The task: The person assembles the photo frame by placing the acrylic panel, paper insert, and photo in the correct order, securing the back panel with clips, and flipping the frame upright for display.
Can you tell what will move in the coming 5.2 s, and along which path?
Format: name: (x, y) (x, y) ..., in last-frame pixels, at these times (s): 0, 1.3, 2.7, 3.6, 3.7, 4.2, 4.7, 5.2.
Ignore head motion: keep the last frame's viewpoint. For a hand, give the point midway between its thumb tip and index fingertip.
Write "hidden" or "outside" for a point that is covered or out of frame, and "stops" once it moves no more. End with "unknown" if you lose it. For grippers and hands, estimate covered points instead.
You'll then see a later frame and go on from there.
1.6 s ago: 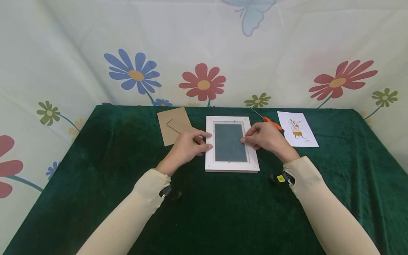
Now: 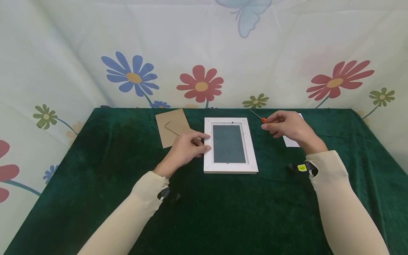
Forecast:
white photo card with flower print: (293, 137) (293, 137) (293, 127) (297, 114) (294, 114) (277, 122) (259, 129) (252, 133)
right hand: (258, 124) (300, 121) (303, 124) (306, 106) (302, 106) (282, 111) (265, 117) (257, 121)

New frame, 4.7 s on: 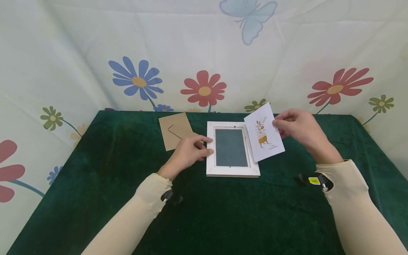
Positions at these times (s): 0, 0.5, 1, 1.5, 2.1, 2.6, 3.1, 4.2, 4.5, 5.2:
white photo card with flower print: (264, 132) (257, 136) (256, 138) (255, 139) (247, 142) (239, 142) (233, 143) (235, 150) stops
right hand: (267, 121) (259, 125) (257, 125) (253, 125) (239, 126) (232, 129) (227, 132) (217, 136) (217, 137) (214, 139)

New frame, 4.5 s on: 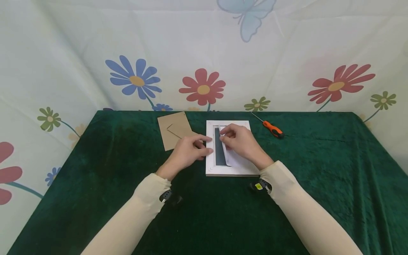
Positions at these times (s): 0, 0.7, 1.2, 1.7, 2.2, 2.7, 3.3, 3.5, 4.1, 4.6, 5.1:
right hand: (217, 136) (214, 138) (211, 141) (211, 141) (227, 127) (240, 123) (243, 128) stops

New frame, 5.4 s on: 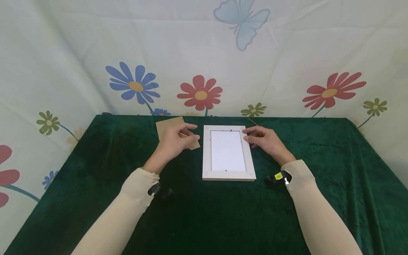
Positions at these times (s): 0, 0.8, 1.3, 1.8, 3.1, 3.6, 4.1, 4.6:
left hand: (194, 132) (170, 116) (164, 114) (160, 117) (157, 125) (156, 126) (153, 122) (151, 118)

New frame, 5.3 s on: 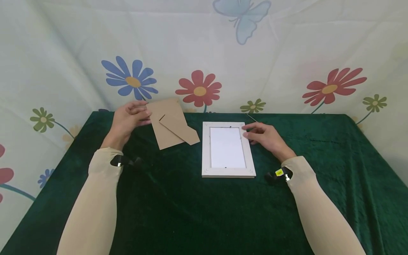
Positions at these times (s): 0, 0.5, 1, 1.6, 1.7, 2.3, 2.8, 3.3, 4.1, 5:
brown back panel with stand: (168, 124) (178, 121) (197, 125) (215, 128) (217, 129) (220, 133) (220, 135) (223, 138) (225, 141) (225, 143)
left hand: (147, 108) (156, 105) (175, 106) (193, 108) (195, 109) (199, 112) (200, 114) (203, 117) (205, 120) (206, 121)

